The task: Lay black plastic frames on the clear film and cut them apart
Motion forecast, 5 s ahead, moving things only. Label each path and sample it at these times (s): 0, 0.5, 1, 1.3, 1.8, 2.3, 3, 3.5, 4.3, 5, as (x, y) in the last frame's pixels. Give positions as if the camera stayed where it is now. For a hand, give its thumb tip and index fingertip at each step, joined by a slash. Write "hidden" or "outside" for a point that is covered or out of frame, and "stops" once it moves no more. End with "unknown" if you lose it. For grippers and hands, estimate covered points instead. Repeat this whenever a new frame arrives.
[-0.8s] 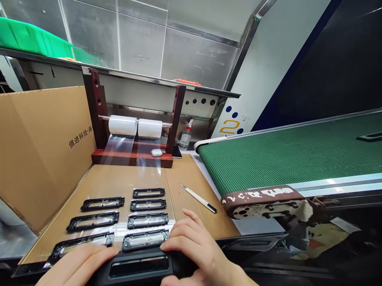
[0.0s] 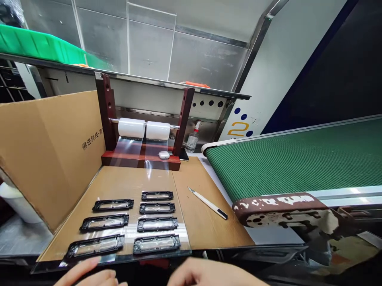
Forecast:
black plastic frame: (132, 208) (125, 189) (118, 192) stops
white utility knife with black end: (208, 203) (208, 203) (208, 203) (208, 203) (208, 203) (207, 198) hidden hidden hidden (192, 212)
right hand: outside (135, 196)/(134, 185) (129, 197)/(128, 187) (128, 197)/(128, 187) (162, 190)/(159, 185) (210, 199)/(204, 196) (158, 235)/(146, 228) (187, 230)/(173, 227) (155, 216)/(148, 210) (201, 211)/(195, 211)

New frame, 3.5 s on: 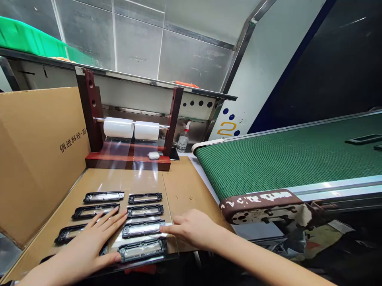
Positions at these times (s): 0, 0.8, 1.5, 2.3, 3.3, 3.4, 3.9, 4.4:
white utility knife with black end: hidden hidden (180, 213) hidden (159, 194) (133, 197) hidden hidden
left hand: (117, 251)/(127, 216) (126, 229)/(131, 204) (125, 229)/(130, 203) (129, 210)/(133, 192) (95, 193)/(96, 183) (83, 196)/(87, 186) (81, 202)/(91, 189) (79, 203)/(90, 189)
right hand: (174, 232)/(160, 230) (142, 219)/(135, 214) (188, 211)/(184, 211) (146, 202)/(141, 200) (163, 197)/(156, 191) (142, 199)/(135, 193) (97, 200)/(94, 199) (120, 197)/(116, 197)

